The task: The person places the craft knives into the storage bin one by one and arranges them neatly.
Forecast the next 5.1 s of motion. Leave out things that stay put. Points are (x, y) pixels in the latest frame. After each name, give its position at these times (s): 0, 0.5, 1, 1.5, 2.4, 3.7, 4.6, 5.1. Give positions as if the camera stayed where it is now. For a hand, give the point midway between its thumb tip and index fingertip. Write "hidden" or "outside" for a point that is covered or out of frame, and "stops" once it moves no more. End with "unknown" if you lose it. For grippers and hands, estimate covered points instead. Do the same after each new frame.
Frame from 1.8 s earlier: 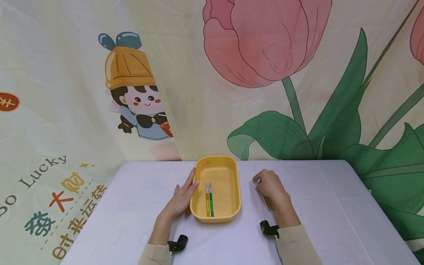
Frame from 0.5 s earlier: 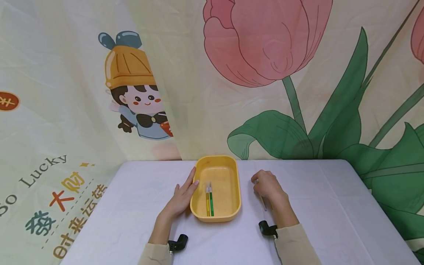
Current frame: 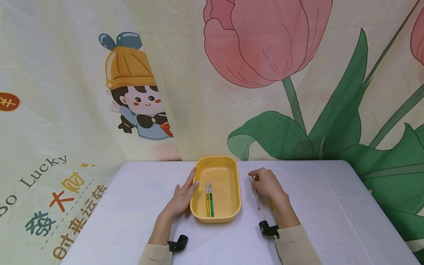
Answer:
rose-gold craft knife: (256, 194) (252, 189) (248, 185) (242, 184) (232, 182) (223, 183) (216, 192) (215, 195)
right hand: (239, 178) (236, 173) (232, 168) (227, 165) (218, 165) (208, 170) (201, 176) (200, 179)

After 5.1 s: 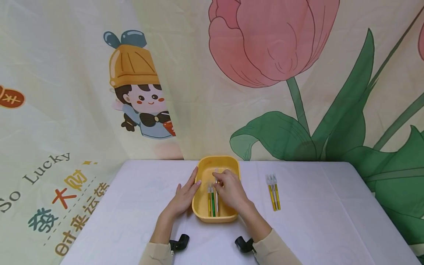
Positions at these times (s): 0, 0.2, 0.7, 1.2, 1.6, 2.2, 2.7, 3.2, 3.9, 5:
right hand: (202, 178) (201, 179) (201, 181) (201, 186) (201, 188) (201, 189) (201, 190) (201, 191) (203, 187) (207, 178)

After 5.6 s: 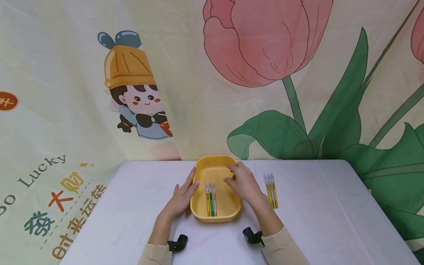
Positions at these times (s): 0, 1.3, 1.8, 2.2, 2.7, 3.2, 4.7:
right hand: (214, 172) (233, 165) (237, 166) (241, 167) (244, 168) (247, 172) (247, 181)

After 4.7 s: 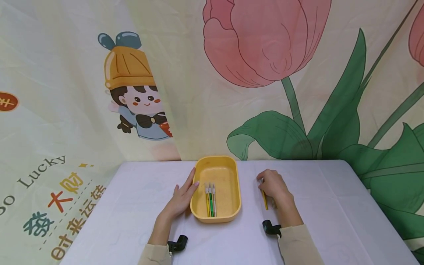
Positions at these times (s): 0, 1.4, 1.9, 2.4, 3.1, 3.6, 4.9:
gold craft knife: (264, 194) (261, 192) (257, 189) (252, 188) (245, 186) (239, 185) (221, 186)
right hand: (247, 181) (244, 178) (240, 173) (234, 170) (228, 169) (222, 169) (206, 175)

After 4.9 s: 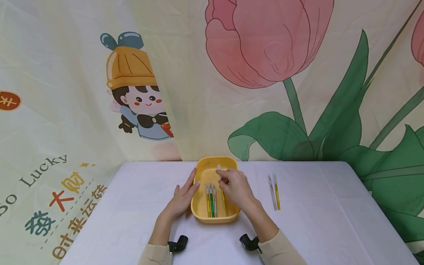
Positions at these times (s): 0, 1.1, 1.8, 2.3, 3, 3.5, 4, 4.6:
gold craft knife: (222, 186) (219, 194) (219, 199) (219, 200) (219, 200) (218, 200) (215, 201) (213, 201)
right hand: (206, 176) (204, 182) (203, 187) (203, 189) (204, 191) (205, 192) (203, 195) (203, 190)

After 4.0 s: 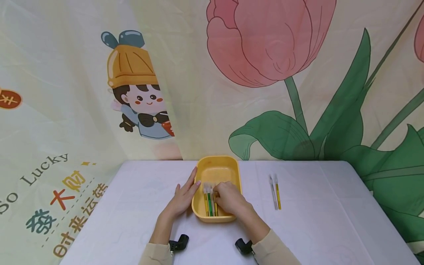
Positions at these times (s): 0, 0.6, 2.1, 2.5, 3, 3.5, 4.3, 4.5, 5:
right hand: (203, 194) (203, 189) (221, 170) (228, 168) (235, 167) (243, 167) (252, 171) (254, 172) (255, 174)

